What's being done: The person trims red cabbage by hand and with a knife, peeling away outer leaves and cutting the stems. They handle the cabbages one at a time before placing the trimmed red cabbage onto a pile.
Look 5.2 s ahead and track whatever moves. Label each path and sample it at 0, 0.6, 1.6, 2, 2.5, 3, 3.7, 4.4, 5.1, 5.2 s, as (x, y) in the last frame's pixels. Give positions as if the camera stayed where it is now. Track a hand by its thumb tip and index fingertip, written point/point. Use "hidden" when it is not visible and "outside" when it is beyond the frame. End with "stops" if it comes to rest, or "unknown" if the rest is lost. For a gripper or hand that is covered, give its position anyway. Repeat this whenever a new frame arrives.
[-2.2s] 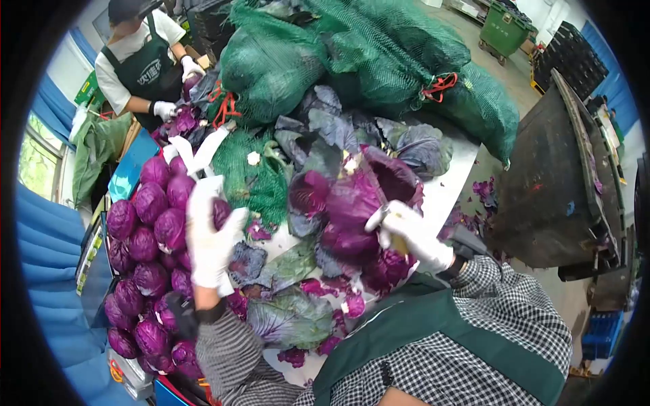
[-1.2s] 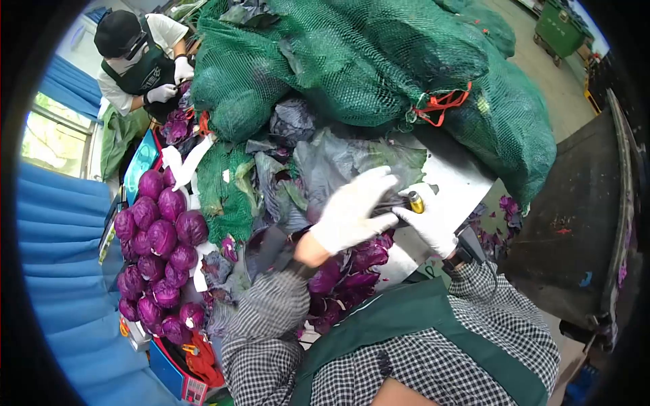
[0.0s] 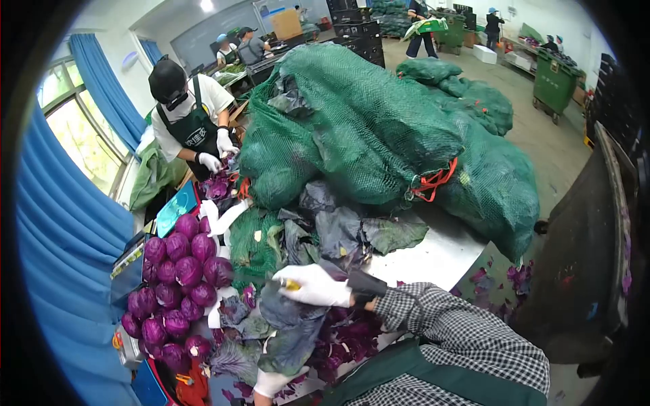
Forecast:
curved knife with yellow handle: (284, 284) (236, 314) (274, 284) (330, 254) (265, 314) (285, 270) (286, 276) (270, 339) (291, 355) (290, 355)
red cabbage head: (290, 327) (275, 342) (289, 329) (297, 316) (291, 328) (300, 313) (271, 314) (258, 368) stops
left hand: (295, 362)/(283, 336) (278, 331)/(261, 312) (309, 316)/(292, 285) (310, 318)/(286, 292) (302, 304)/(290, 282) (316, 325)/(293, 291) (277, 323)/(247, 298) (276, 377)/(241, 357) unknown
right hand: (283, 289)/(280, 277) (255, 323)/(255, 317) (298, 292)/(291, 279) (328, 263)/(333, 253) (275, 329)/(279, 317) (292, 281)/(292, 273) (296, 293)/(301, 287) (291, 353)/(290, 343) (303, 366)/(302, 356) (302, 366)/(302, 357)

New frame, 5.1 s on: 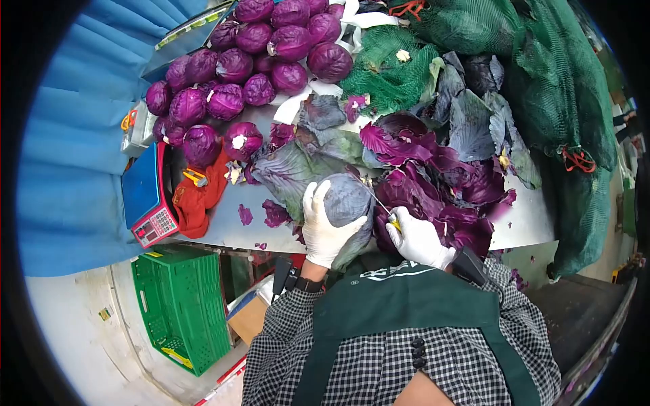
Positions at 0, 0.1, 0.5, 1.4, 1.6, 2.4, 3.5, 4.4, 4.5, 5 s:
curved knife with yellow handle: (381, 205) (380, 204) (374, 199) hidden hidden hidden (372, 201) (346, 201) (358, 177) (369, 179)
red cabbage head: (343, 201) (343, 201) (343, 200) (348, 196) (357, 197) (361, 195) (342, 211) (343, 212) (348, 211) (357, 206)
right hand: (388, 226)/(393, 213) (387, 226)/(392, 215) (385, 222)/(393, 215) (359, 208)/(362, 207) (377, 190)/(382, 193) (454, 147)/(456, 146) (386, 225)/(384, 220) (361, 208)/(354, 179) (372, 172)/(369, 158) (377, 194)/(370, 177)

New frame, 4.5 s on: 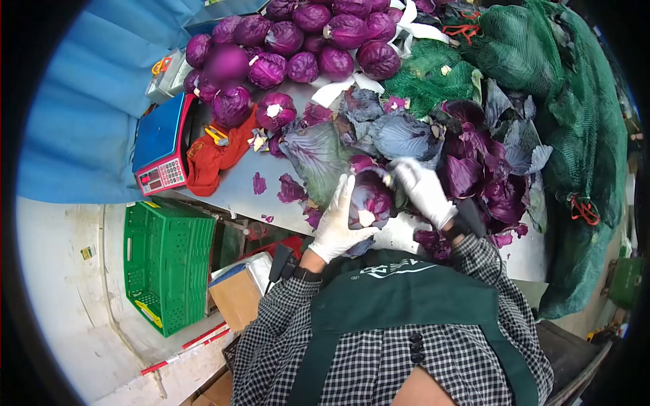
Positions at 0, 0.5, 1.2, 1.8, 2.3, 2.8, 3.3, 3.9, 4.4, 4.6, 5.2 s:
curved knife with yellow handle: (384, 173) (394, 177) (401, 200) (384, 195) (382, 191) (406, 160) (448, 150) (381, 207) (462, 143) (436, 188) (395, 210)
red cabbage head: (368, 203) (376, 200) (374, 198) (371, 196) (369, 196) (371, 206) (363, 223) (379, 219) (379, 224) (387, 212) (392, 205)
left hand: (375, 230)/(352, 177) (384, 216)/(362, 178) (379, 218)/(353, 185) (384, 219)/(360, 173) (386, 219)/(357, 178) (379, 229)/(347, 189) (366, 226)/(352, 198) (394, 238)/(373, 192) (387, 242)/(371, 196) (396, 236)/(372, 188) (405, 229)/(376, 186)
right hand: (399, 171)/(398, 158) (399, 193)/(394, 175) (409, 213)/(406, 193) (397, 217)/(404, 185) (390, 206)/(398, 179) (410, 179)/(400, 174) (443, 157)/(434, 165) (399, 226)/(398, 205) (448, 164)/(457, 150) (426, 197)/(432, 170) (414, 229)/(415, 196)

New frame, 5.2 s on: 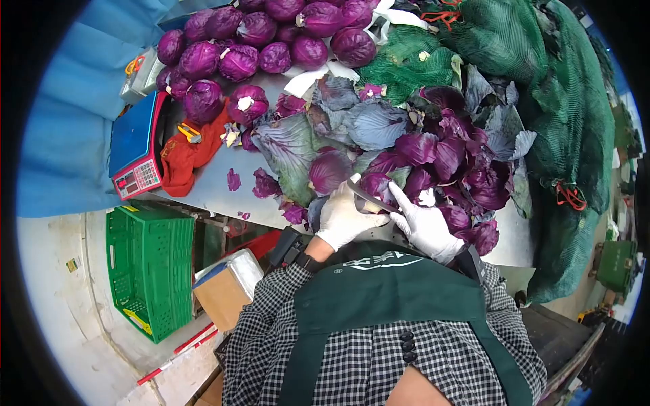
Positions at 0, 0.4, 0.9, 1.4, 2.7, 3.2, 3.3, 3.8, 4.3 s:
curved knife with yellow handle: (374, 200) (372, 200) (364, 191) (386, 172) (364, 195) (398, 172) (404, 142) (365, 183) (384, 184)
red cabbage head: (371, 195) (370, 194) (369, 194) (367, 205) (365, 206) (366, 201) (365, 207) (361, 204) (360, 203)
left hand: (385, 219)/(353, 176) (385, 218)/(356, 177) (387, 219)/(355, 174) (374, 216)/(356, 182) (377, 224)/(368, 172) (380, 218)/(351, 171) (380, 217)/(354, 174) (363, 206)/(342, 177) (362, 208)/(343, 179)
right hand: (395, 219)/(393, 185) (388, 218)/(392, 182) (382, 203)/(391, 184) (399, 183)/(392, 173) (385, 199)/(385, 191) (387, 176)/(389, 177) (401, 161)/(401, 164) (373, 222)/(382, 189) (390, 203)/(387, 190)

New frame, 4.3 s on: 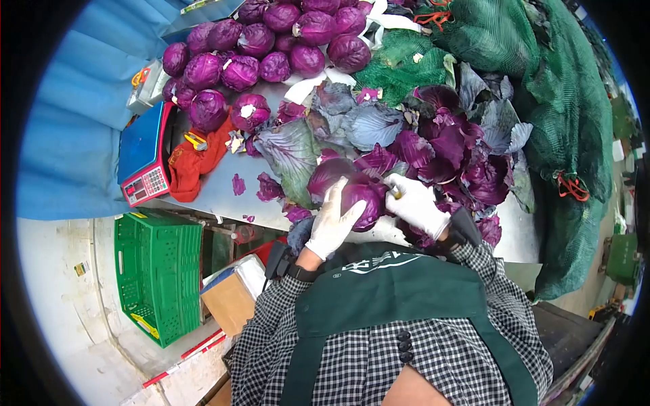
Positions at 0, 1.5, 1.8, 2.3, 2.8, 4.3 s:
curved knife with yellow handle: (382, 183) (365, 166) (385, 176) (414, 161) (427, 116) (388, 145)
red cabbage head: (360, 202) (351, 175) (352, 171) (347, 177) (354, 194) (349, 176)
left hand: (361, 207)/(342, 179) (349, 172)/(342, 161) (343, 169)/(335, 157) (328, 173)/(336, 163) (335, 189)/(343, 171) (327, 177)/(334, 165)
right hand: (388, 201)/(385, 188) (378, 197)/(377, 160) (386, 188)/(384, 171) (390, 180)/(403, 139) (418, 138)/(424, 138) (377, 180)/(378, 165)

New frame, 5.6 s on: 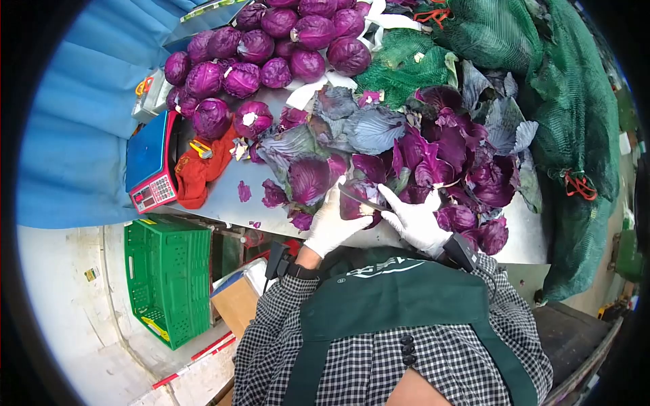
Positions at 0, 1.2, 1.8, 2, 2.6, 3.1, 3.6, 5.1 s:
curved knife with yellow handle: (366, 202) (376, 148) (442, 129) (397, 176) (414, 147) (405, 147) (400, 182) (427, 130)
red cabbage head: (359, 203) (360, 204) (349, 203) (359, 201) (356, 183) (355, 179) (358, 175) (334, 167)
left hand: (368, 220)/(342, 176) (369, 220)/(339, 181) (363, 222)/(325, 178) (373, 226)/(336, 174) (367, 224)/(331, 150) unknown
right hand: (383, 217)/(383, 184) (385, 170)/(378, 169) (429, 153)/(443, 125) (392, 188)/(386, 170) (391, 207)/(393, 157) (390, 197)/(393, 174) (369, 208)/(391, 173) (407, 167)/(412, 140)

